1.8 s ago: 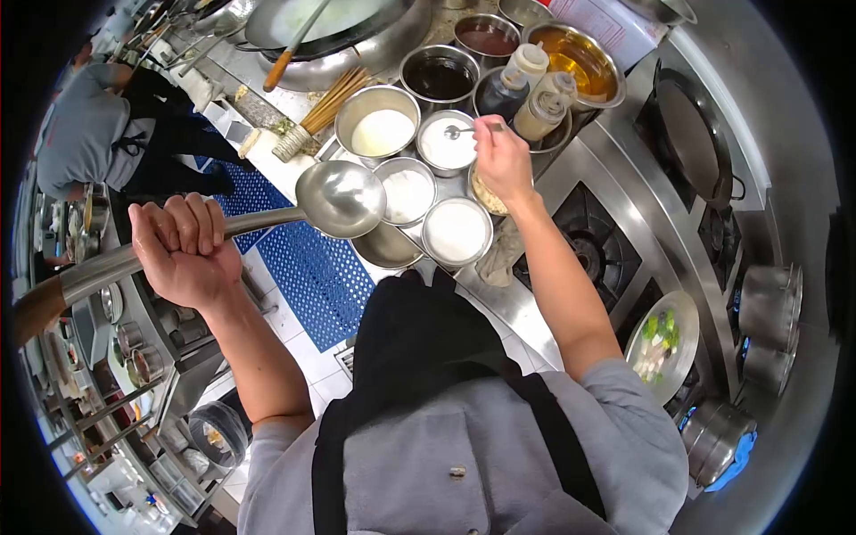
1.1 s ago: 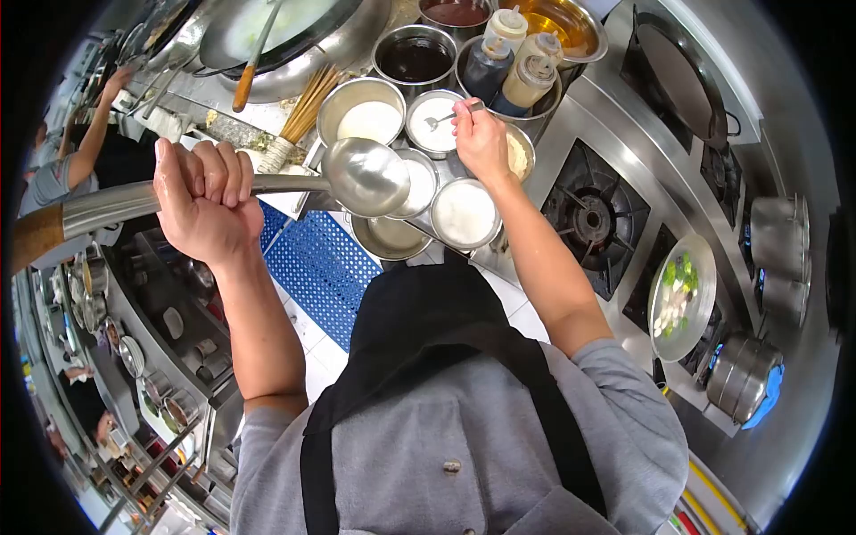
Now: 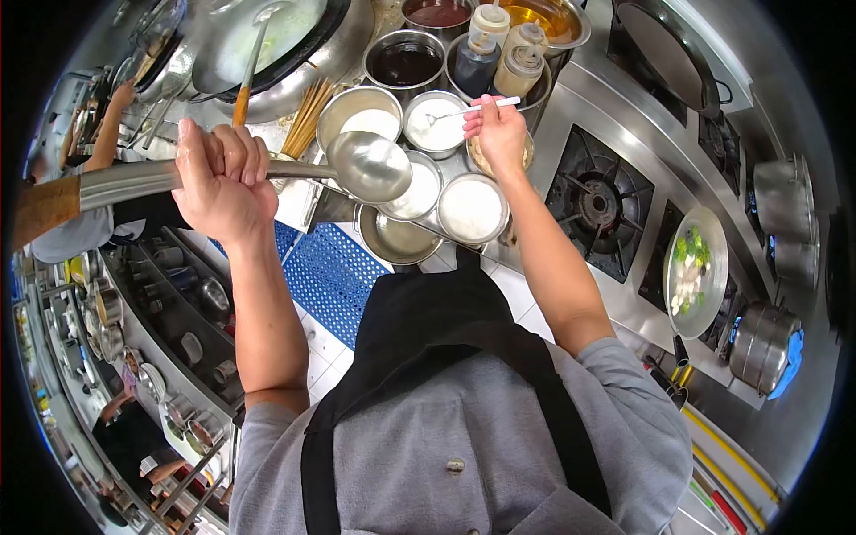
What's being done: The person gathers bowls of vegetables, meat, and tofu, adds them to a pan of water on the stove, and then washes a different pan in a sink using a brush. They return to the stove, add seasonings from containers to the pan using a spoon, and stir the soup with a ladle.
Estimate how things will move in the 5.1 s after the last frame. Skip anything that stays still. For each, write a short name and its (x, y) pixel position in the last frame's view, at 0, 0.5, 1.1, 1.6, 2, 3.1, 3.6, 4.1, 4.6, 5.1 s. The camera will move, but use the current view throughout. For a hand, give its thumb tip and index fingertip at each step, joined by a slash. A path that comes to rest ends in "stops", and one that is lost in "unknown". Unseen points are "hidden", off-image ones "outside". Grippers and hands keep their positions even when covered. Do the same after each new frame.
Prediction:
steel ladle with wooden handle: (272, 170) (260, 243) (243, 270) (253, 255) (260, 252) (278, 237) (324, 211) (348, 153) (328, 162) (353, 193)
small metal spoon: (467, 110) (437, 158) (424, 175) (438, 166) (417, 178) (495, 141) (521, 148) (528, 143) (533, 145) (525, 145)
left hand: (185, 121)/(211, 167) (168, 217)/(199, 253) (158, 258)/(190, 289) (174, 229)/(206, 265) (182, 223)/(213, 260) (193, 197)/(223, 237) (229, 151)/(258, 205) (330, 83)/(343, 144) (319, 96)/(335, 162) (273, 133)/(323, 186)
right hand: (485, 92)/(473, 101) (446, 148)/(442, 148) (419, 173)/(418, 170) (446, 145)/(438, 156) (414, 175)/(417, 172) (497, 145)/(495, 143) (530, 135)/(525, 140) (532, 142)/(533, 138) (548, 127)/(538, 139) (526, 143)/(522, 138)

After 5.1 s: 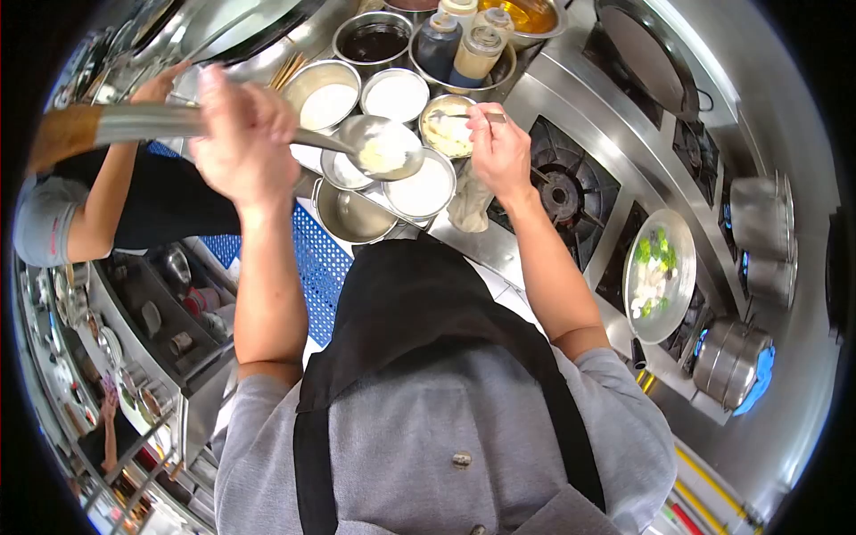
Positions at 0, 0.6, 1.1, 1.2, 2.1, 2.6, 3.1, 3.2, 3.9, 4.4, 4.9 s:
steel ladle with wooden handle: (267, 130) (200, 236) (171, 196) (178, 138) (676, 384) (671, 362) (679, 368) (680, 368) (676, 363) (683, 364) (665, 361)
small metal spoon: (472, 118) (375, 141) (454, 120) (458, 132) stops
left hand: (207, 73)/(244, 122) (123, 211)/(155, 241) (151, 155)/(167, 177) (192, 110)/(186, 113) (574, 345)/(590, 342) (564, 362)/(561, 357) (574, 361)/(567, 356) (570, 360)/(563, 355) (553, 345)/(545, 343) (451, 330)/(441, 333) (456, 326)/(456, 327)
right hand: (469, 113)/(468, 110) (374, 129)/(374, 133) (453, 108)/(456, 107) (465, 117)/(471, 117) (649, 409)/(656, 392) (657, 384)/(656, 382) (662, 396)/(667, 380) (662, 398)/(668, 385) (669, 385)/(667, 381) (665, 405)/(680, 384) (652, 402)/(668, 381)

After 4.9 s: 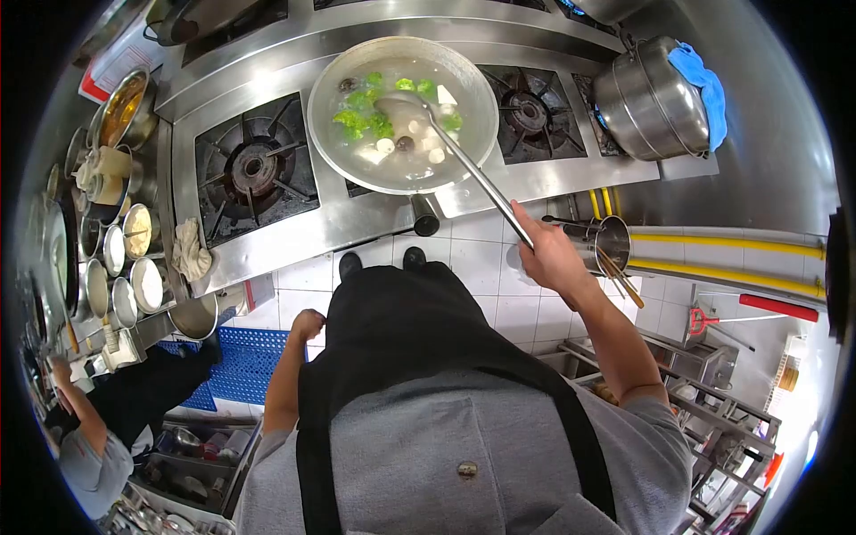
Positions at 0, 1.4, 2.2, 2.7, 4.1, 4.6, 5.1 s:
steel ladle with wooden handle: (484, 182) (468, 174) (487, 171) (474, 174) (511, 173) (499, 186) (507, 194)
right hand: (528, 242)/(519, 199) (501, 222)/(488, 200) (524, 230)/(518, 185) (515, 237)/(511, 193) (560, 246)/(550, 204) (540, 253)/(535, 209) (548, 273)/(546, 231)

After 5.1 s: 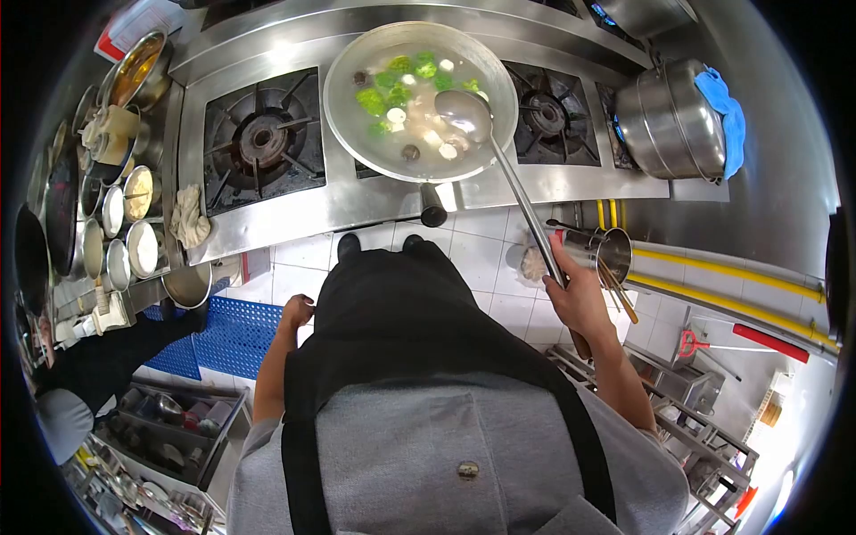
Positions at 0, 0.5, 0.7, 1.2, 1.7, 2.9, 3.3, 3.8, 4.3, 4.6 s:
steel ladle with wooden handle: (519, 194) (511, 196) (511, 195) (499, 162) (478, 156) (488, 161) (490, 155) (492, 153) (563, 135) (557, 116)
left hand: (315, 306)/(312, 302) (316, 308)/(316, 303) (317, 311)/(315, 306) (315, 317)/(320, 308) (314, 311)/(310, 306) (305, 305)/(309, 299) (297, 291)/(299, 287) (281, 296)/(281, 296) (303, 290)/(305, 287) (297, 306)/(293, 309)
right hand: (551, 279)/(554, 236) (532, 260)/(537, 219) (531, 261)/(535, 222) (524, 232)/(528, 186) (505, 220)/(506, 175) (502, 232)/(509, 185) (501, 221)/(509, 174) (493, 240)/(508, 196) (566, 172)/(565, 150) (565, 151)/(562, 140)

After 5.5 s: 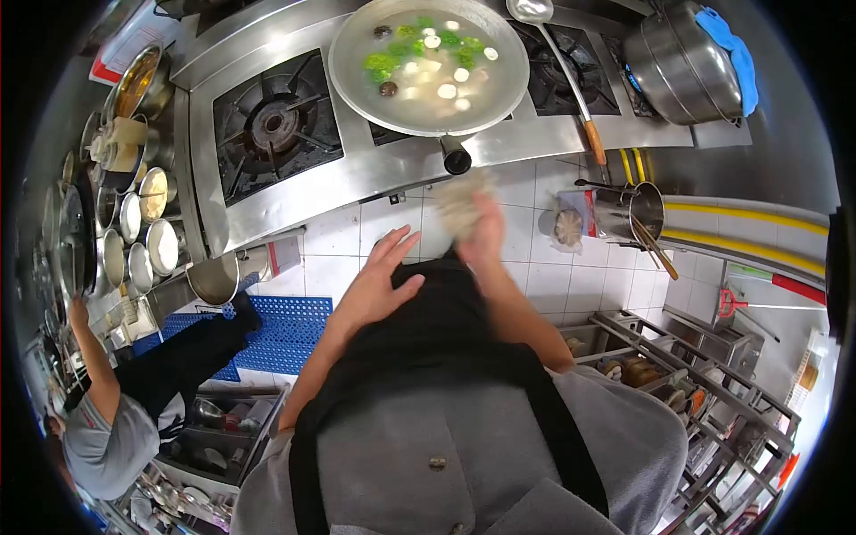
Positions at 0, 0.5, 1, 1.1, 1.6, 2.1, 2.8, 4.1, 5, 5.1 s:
beige wiping rag: (461, 203) (327, 180) (269, 46) (322, 29) (205, 164) (212, 214) stops
metal plate-gripper tongs: hidden hidden hidden hidden hidden hidden hidden (645, 195) (711, 134) (699, 122)
domed steel steamer lid: (717, 63) (717, 63) (717, 63) (717, 63) (717, 63) (717, 63) (717, 63) (717, 63) (713, 58) (696, 54)
blue cloth: (732, 53) (732, 53) (732, 53) (732, 53) (732, 53) (732, 53) (732, 53) (732, 53) (730, 54) (716, 43)
left hand: (411, 273)/(410, 232) (326, 358)/(327, 356) (312, 368)/(317, 366) (315, 367)/(320, 365) (77, 308)/(73, 285) (101, 265)/(103, 256) (459, 240)/(458, 238) (624, 230)/(619, 211) (726, 135)/(719, 148) (716, 122)/(708, 135)
right hand: (484, 185)/(479, 174) (325, 204)/(316, 186) (253, 54)/(259, 51) (288, 41)/(305, 30) (199, 187)/(200, 179) (261, 264)/(262, 249) (527, 358)/(526, 357) (638, 198)/(635, 195) (756, 59)/(756, 45) (740, 46)/(740, 31)

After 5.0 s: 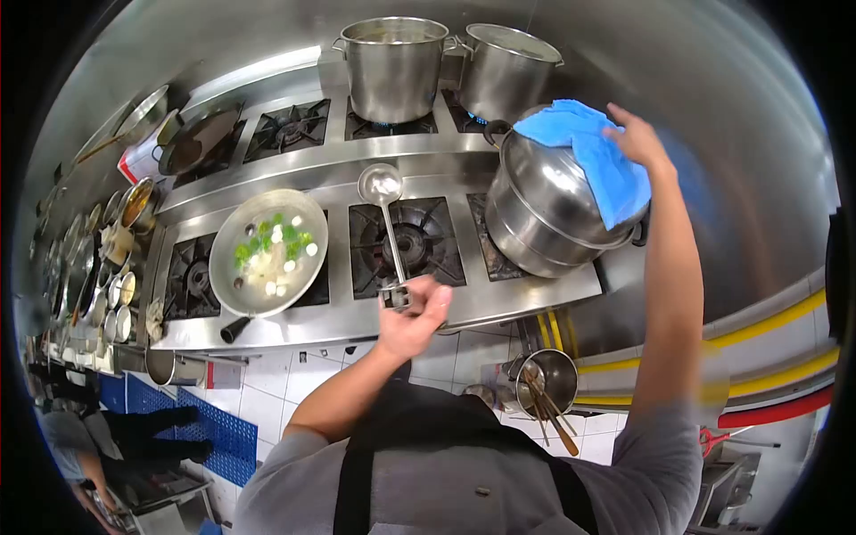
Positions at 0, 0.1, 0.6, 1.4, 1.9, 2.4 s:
metal plate-gripper tongs: (397, 297) (368, 290) (321, 258) (288, 274) (279, 253) (321, 303)
domed steel steamer lid: (572, 171) (568, 177) (592, 143) (471, 36) (461, 33) (409, 53)
blue cloth: (593, 151) (590, 148) (613, 110) (470, 5) (467, 4) (401, 13)
left hand: (446, 288)/(429, 311) (412, 278)/(401, 300) (334, 260)/(320, 286) (300, 271)/(297, 297) (293, 258)/(289, 286) (332, 295)/(324, 318)
right hand: (609, 131)/(610, 110) (605, 130)/(604, 107) (616, 89)/(619, 84) outside outside outside

